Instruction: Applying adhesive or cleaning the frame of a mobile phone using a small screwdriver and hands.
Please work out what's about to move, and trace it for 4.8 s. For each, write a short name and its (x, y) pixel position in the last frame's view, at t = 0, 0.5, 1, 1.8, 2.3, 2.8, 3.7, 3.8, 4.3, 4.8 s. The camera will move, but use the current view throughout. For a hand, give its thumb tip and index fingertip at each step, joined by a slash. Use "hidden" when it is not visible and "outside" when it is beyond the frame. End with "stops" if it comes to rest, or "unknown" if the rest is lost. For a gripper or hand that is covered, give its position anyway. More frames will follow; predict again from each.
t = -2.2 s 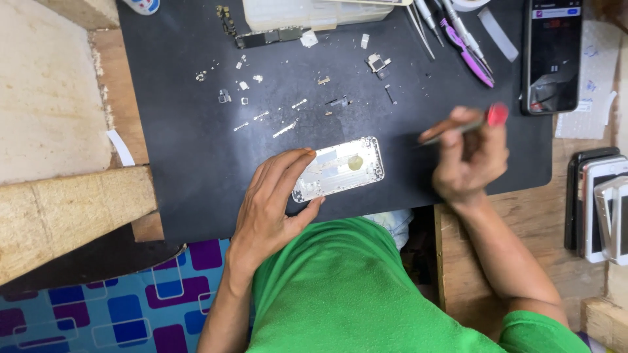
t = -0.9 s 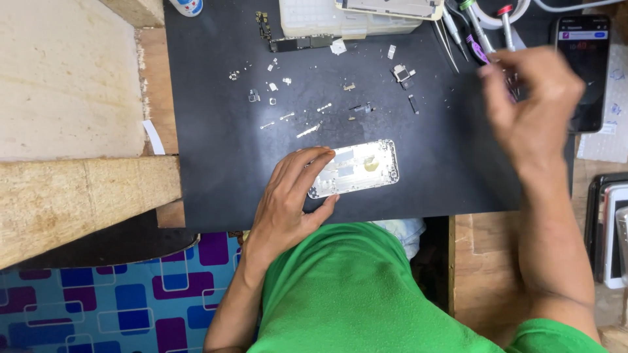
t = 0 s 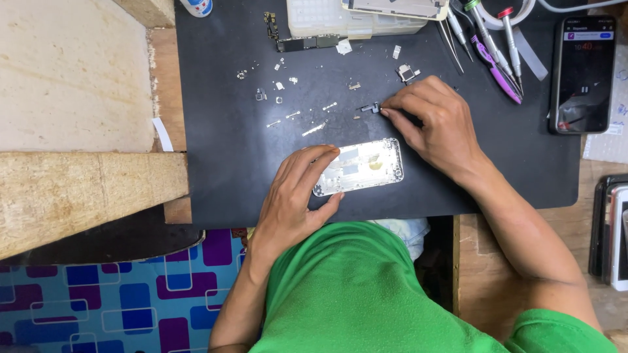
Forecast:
small black flex cable: (370, 108) (392, 150) (390, 150) (386, 146) (385, 145) (384, 145) (385, 145) (385, 145) (386, 147) (389, 115)
left hand: (339, 193)/(338, 153) (340, 192)/(342, 153) (354, 193)/(352, 151) (374, 174)/(374, 144) (375, 174)/(375, 149) (377, 176)/(374, 149) (382, 175)/(375, 148) (381, 175)/(374, 148) (379, 180)/(376, 150) (361, 187)/(353, 156)
right hand: (385, 109)/(387, 109) (404, 153)/(403, 152) (400, 153)/(400, 153) (397, 150)/(395, 149) (397, 148)/(395, 148) (396, 147)/(394, 147) (396, 148)/(396, 148) (396, 149)/(395, 148) (397, 149)/(395, 148) (405, 119)/(405, 119)

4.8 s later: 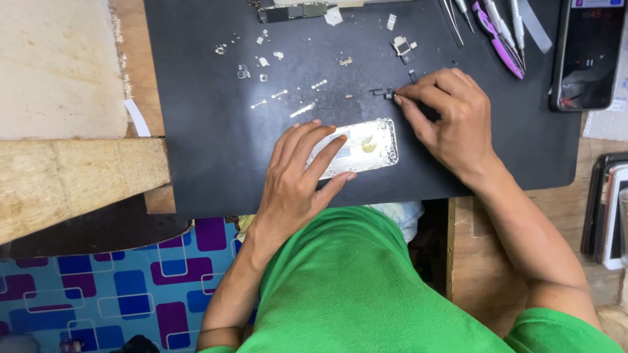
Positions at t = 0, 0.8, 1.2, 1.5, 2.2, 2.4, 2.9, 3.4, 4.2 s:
tiny metal bracket: (348, 96) (346, 95) (349, 94) (348, 92) (353, 99) (363, 113) (374, 143) stops
left hand: (353, 172)/(344, 139) (348, 172)/(337, 142) (349, 172)/(337, 143) (348, 171)/(338, 142) (349, 171)/(338, 141) (349, 172)/(340, 140) (363, 149)/(365, 135) (364, 140)/(368, 136) (368, 141)/(373, 141)
right hand: (401, 98)/(400, 98) (350, 87)/(353, 87) (360, 93)/(355, 90) (358, 91)/(354, 86) (358, 96)/(361, 94) (366, 112)/(372, 108) (376, 142)/(382, 138) (379, 140)/(383, 139) (381, 138)/(382, 138)

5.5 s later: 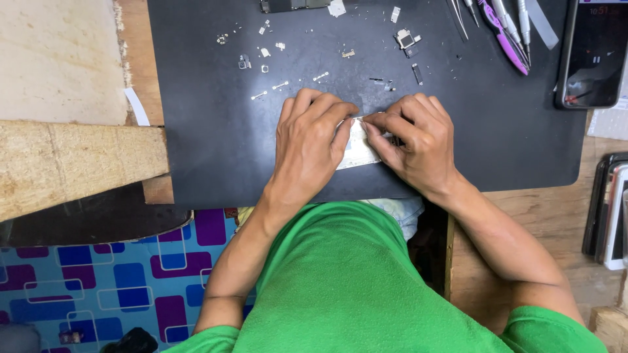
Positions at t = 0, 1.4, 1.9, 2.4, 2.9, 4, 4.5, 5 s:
red-capped silver screwdriver: (524, 22) (524, 22) (525, 9) (469, 100) (419, 127) (413, 131) (416, 130) (419, 125)
right hand: (367, 120)/(368, 122) (528, 39)/(526, 28) (528, 13)/(529, 19) (449, 101)/(469, 94) (398, 129)/(415, 127) (395, 130)/(408, 129) (398, 130)/(411, 129) (399, 128)/(413, 124)

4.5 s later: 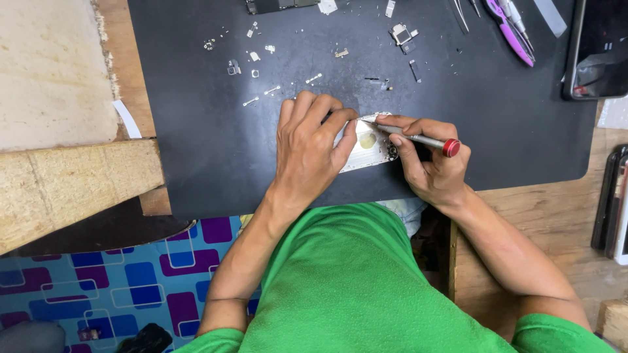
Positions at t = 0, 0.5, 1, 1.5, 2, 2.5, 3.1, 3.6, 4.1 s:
red-capped silver screwdriver: (412, 136) (415, 131) (416, 131) (414, 132) (421, 131) (414, 131) (419, 131) (431, 130) (525, 62)
right hand: (394, 134)/(408, 133) (396, 132)/(410, 127) (397, 132)/(411, 127) (394, 132)/(409, 127) (402, 131)/(417, 127) (394, 129)/(410, 126) (397, 130)/(411, 127) (410, 129)/(426, 125) (506, 64)/(514, 49)

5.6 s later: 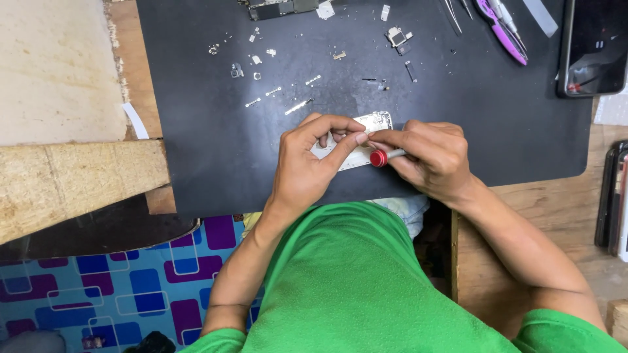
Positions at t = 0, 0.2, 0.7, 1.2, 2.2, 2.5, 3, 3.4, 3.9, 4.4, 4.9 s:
red-capped silver screwdriver: (394, 154) (395, 151) (390, 136) (396, 137) (383, 124) (383, 122) (387, 120) (428, 107) (408, 117) stops
tiny metal bracket: (367, 133) (368, 135) (360, 135) (360, 130) hidden hidden hidden hidden (357, 116) stops
left hand: (364, 134)/(362, 128) (364, 137)/(365, 132) (354, 136)/(359, 132) (352, 134)/(356, 128) (342, 122)/(345, 113) (346, 125)/(347, 119) (349, 117)/(347, 120) (348, 116)/(347, 120) (351, 115)/(348, 118) (348, 115)/(348, 117) (343, 120)/(350, 114)
right hand: (376, 142)/(373, 137) (370, 147)/(373, 140) (368, 142)/(369, 136) (370, 137)/(366, 136) (365, 127)/(363, 122) (364, 126)/(365, 121) (368, 123)/(367, 115) (407, 111)/(423, 102) (389, 118)/(411, 113) stops

